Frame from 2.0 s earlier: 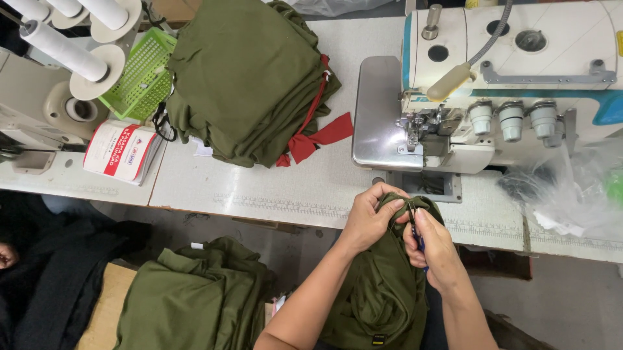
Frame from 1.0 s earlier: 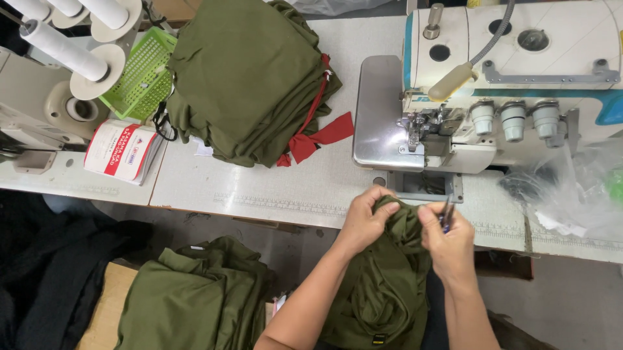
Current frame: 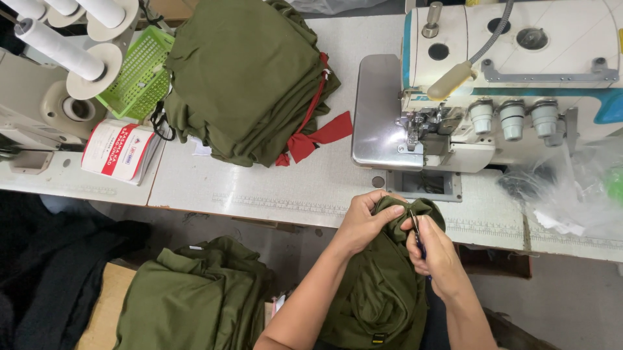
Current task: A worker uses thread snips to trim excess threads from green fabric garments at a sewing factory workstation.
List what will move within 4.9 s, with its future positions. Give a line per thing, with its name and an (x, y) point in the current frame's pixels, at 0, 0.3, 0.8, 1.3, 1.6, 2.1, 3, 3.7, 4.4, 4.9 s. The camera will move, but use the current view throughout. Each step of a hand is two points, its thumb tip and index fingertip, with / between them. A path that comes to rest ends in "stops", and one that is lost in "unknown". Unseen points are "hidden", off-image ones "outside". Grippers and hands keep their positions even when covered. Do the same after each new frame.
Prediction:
blue-handled thread snips: (420, 240) (418, 239) (418, 242) (421, 240) (432, 223) (447, 219) (416, 238) (442, 220) (435, 221) (417, 239)
left hand: (402, 207)/(405, 204) (403, 209)/(406, 204) (401, 210)/(405, 207) (402, 212)/(405, 209) (401, 211)/(400, 210) (396, 201)/(398, 203) (398, 206)/(402, 204) (395, 210)/(398, 207) (400, 211)/(397, 213) (399, 208)/(387, 218)
right hand: (422, 219)/(402, 233) (419, 216)/(402, 230) (414, 209)/(404, 233) (421, 209)/(411, 234) (417, 211)/(409, 210) (444, 203)/(426, 200) (412, 212)/(399, 227) (420, 213)/(417, 200) (413, 211)/(410, 210) (418, 220)/(400, 232)

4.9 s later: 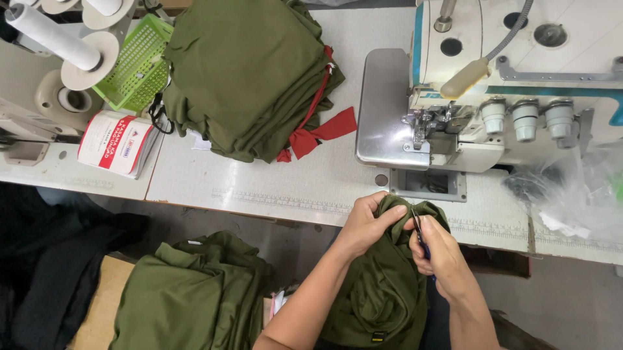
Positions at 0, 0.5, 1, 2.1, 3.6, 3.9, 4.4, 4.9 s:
blue-handled thread snips: (422, 239) (422, 241) (419, 242) (432, 246) (416, 244) (414, 242) (442, 223) (432, 226)
left hand: (404, 207)/(392, 217) (407, 209)/(404, 215) (405, 211)/(408, 212) (399, 205)/(394, 212) (405, 212)/(407, 216) (401, 209)/(403, 213) (395, 207)/(397, 209) (399, 216)/(403, 212)
right hand: (424, 220)/(404, 232) (422, 217)/(404, 231) (416, 211)/(408, 234) (439, 217)/(411, 231) (414, 213)/(405, 239) (415, 213)/(400, 236) (427, 213)/(419, 209) (412, 216)/(409, 220)

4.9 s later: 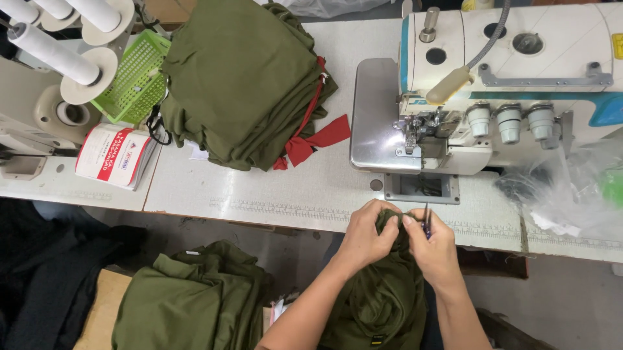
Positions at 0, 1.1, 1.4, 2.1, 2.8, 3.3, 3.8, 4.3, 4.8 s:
blue-handled thread snips: (426, 227) (411, 242) (409, 242) (430, 225) (411, 243) (413, 246) (414, 248) (425, 235) (427, 235)
right hand: (407, 218)/(404, 223) (409, 219)/(394, 234) (405, 213)/(397, 236) (410, 215)/(407, 222) (413, 225)/(395, 237) (409, 221)/(397, 236) (406, 220)/(401, 238) (405, 228)/(401, 224) (408, 225)/(410, 232)

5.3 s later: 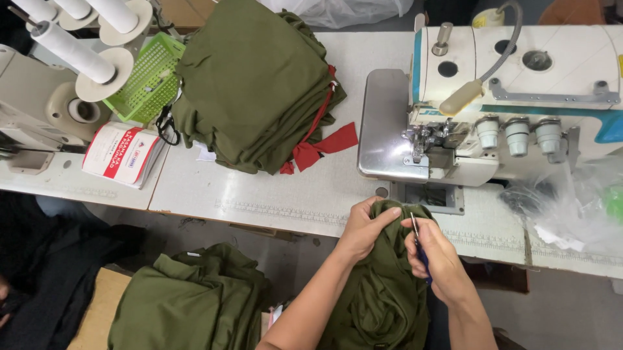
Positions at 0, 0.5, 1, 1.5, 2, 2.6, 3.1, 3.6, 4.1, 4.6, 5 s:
blue-handled thread snips: (421, 249) (415, 248) (414, 248) (413, 250) (413, 251) (431, 234) (429, 235) (413, 258) (412, 254) (412, 253) (411, 258)
left hand: (398, 210)/(389, 217) (397, 209)/(393, 216) (397, 211)/(395, 217) (398, 214)/(396, 217) (399, 216)/(403, 214) (394, 220)/(396, 220) stops
right hand: (424, 224)/(403, 227) (414, 225)/(402, 223) (413, 224)/(403, 223) (409, 222)/(404, 224) (409, 223)/(403, 229) (420, 225)/(413, 217) (413, 223)/(412, 231) (412, 236)/(393, 243) (410, 232)/(393, 241) (411, 229)/(393, 239) (404, 230)/(400, 246)

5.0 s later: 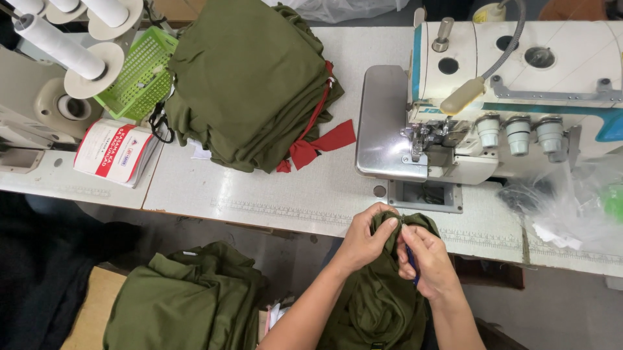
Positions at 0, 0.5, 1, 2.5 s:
blue-handled thread snips: (411, 256) (412, 255) (423, 240) (414, 254)

